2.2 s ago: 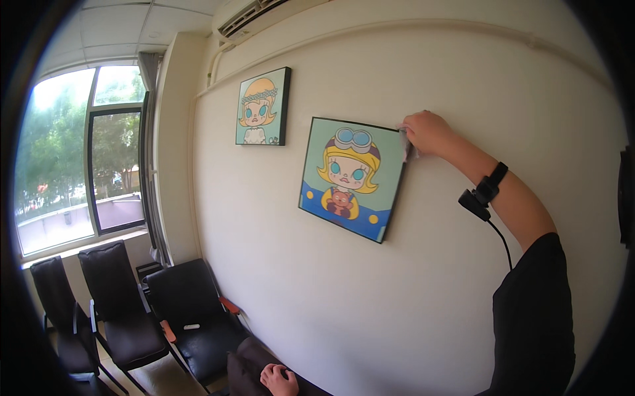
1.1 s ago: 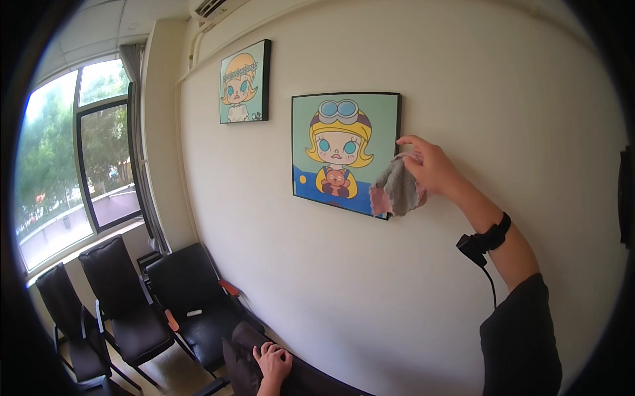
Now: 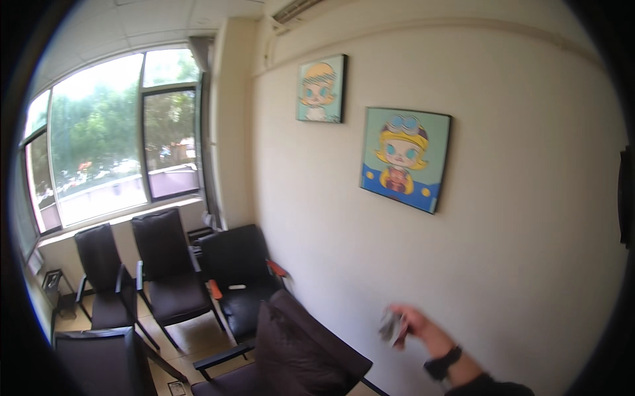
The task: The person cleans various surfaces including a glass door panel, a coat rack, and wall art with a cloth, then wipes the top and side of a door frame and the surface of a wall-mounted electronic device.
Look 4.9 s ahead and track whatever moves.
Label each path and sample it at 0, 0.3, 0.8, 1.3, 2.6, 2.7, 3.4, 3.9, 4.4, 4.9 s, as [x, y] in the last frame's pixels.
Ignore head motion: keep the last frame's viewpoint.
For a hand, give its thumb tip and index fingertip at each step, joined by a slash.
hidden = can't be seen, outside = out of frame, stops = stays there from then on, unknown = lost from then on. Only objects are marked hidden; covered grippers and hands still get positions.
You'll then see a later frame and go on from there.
pink and grey cleaning cloth: [393, 328] outside outside outside hidden hidden hidden hidden hidden hidden
right hand: [391, 311]/[383, 320] [297, 386]/[296, 388] outside outside unknown

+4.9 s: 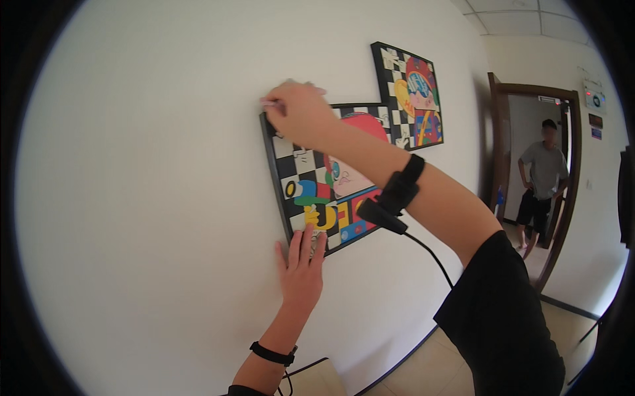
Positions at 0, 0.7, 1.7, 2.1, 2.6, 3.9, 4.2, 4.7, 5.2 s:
pink and grey cleaning cloth: [283, 91] [362, 95] [372, 90] [372, 94] [272, 97] [370, 111] [291, 131] [424, 147] [506, 203]
left hand: [320, 261]/[320, 237] [314, 262]/[318, 238] [318, 261]/[320, 238] [318, 262]/[320, 239] [316, 263]/[318, 239] [319, 260]/[322, 239] [320, 260]/[323, 238] [322, 262]/[320, 236] [321, 262]/[310, 247]
right hand: [270, 108]/[269, 107] [362, 101]/[358, 98] [369, 96]/[371, 100] [340, 94]/[343, 96] [264, 115]/[274, 96] [355, 97]/[355, 99] [272, 105]/[285, 105] [430, 123]/[420, 126] [513, 183]/[500, 186]

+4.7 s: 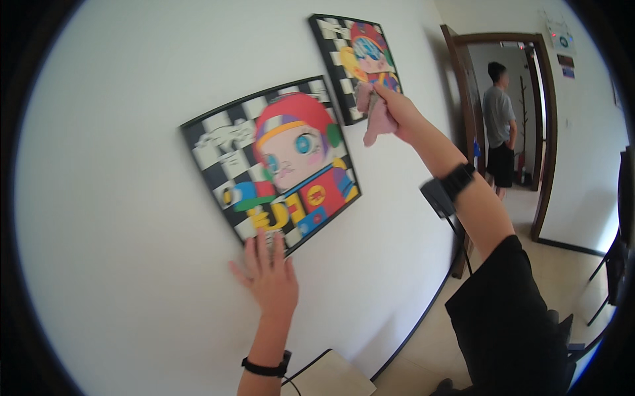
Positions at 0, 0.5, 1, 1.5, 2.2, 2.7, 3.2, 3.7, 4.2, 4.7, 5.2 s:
pink and grey cleaning cloth: [375, 112] [483, 157] [493, 255] [574, 313] hidden hidden [568, 370] [561, 373] [569, 359] [551, 272] [499, 249]
left hand: [288, 261]/[277, 234] [284, 263]/[267, 250] [416, 242]/[412, 235] [455, 229]/[458, 221] [453, 241]/[454, 234] [438, 281]/[437, 276] [456, 254]/[454, 251] [467, 242]/[465, 241] [466, 247]/[464, 247] [464, 279]/[459, 278] [442, 287]/[435, 286]
right hand: [376, 83]/[367, 89] [488, 134]/[473, 139] [495, 241]/[490, 244] [586, 296]/[582, 300] unknown

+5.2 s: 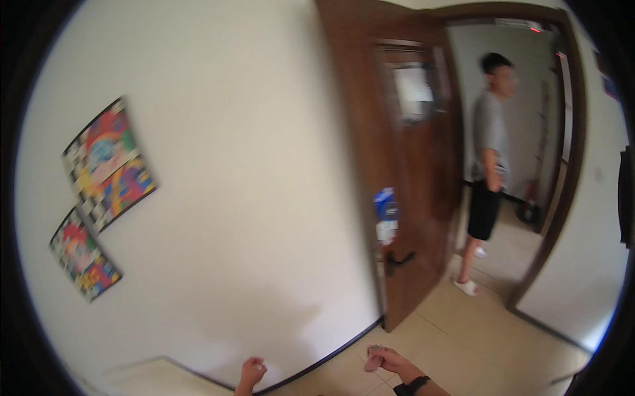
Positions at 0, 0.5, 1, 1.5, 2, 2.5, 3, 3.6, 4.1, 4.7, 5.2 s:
pink and grey cleaning cloth: [374, 359] [222, 217] [59, 116] [67, 129] [81, 111] [121, 80] [94, 105] [64, 132] [117, 83] [76, 125] [76, 128]
left hand: [264, 366]/[260, 361] [150, 273]/[141, 259] [134, 234]/[122, 219] [135, 235]/[123, 220] [134, 232]/[118, 217] [128, 234]/[113, 220] stops
right hand: [373, 351]/[370, 351] [222, 222]/[225, 203] [63, 115]/[57, 109] [69, 133]/[68, 120] [82, 118]/[85, 106] [120, 84]/[124, 72] [94, 109]/[98, 102] [66, 138]/[70, 128] [113, 90]/[120, 85] [77, 128]/[82, 119] [76, 126]/[79, 123]

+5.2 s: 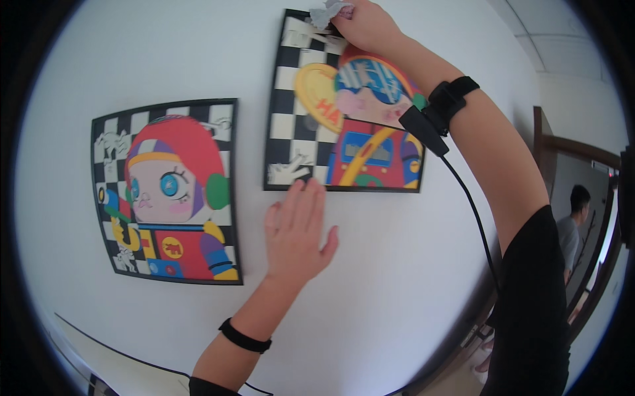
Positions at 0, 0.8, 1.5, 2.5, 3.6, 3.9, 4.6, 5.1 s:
pink and grey cleaning cloth: [330, 14] [342, 15] [381, 30] [486, 387] [571, 180] [565, 146] [554, 128] [553, 115]
left hand: [326, 228]/[317, 190] [335, 228]/[323, 189] [333, 230]/[322, 190] [382, 361]/[373, 358] [485, 290]/[475, 286] [493, 280]/[480, 283] [499, 287]/[488, 289] [493, 305]/[484, 304]
right hand: [342, 11]/[337, 15] [348, 17]/[353, 18] [385, 29]/[386, 30] [483, 383]/[481, 387] [570, 183]/[575, 177] [566, 142]/[566, 141] [555, 129]/[550, 129] [552, 115]/[551, 126]

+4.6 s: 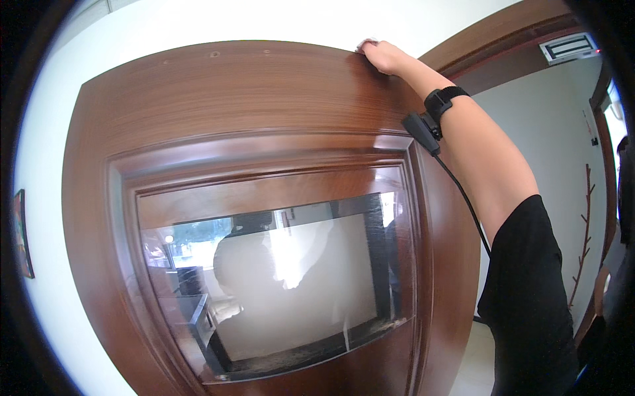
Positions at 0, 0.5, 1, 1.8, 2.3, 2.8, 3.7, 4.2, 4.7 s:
pink and grey cleaning cloth: [364, 46] [222, 21] [121, 36] [276, 8] [407, 55] [340, 25] [121, 8] outside [493, 34]
right hand: [361, 44]/[367, 55] [224, 25]/[237, 45] [115, 39]/[131, 48] [270, 12]/[287, 27] [409, 55]/[413, 63] [324, 18]/[322, 31] outside outside [498, 32]/[496, 23]

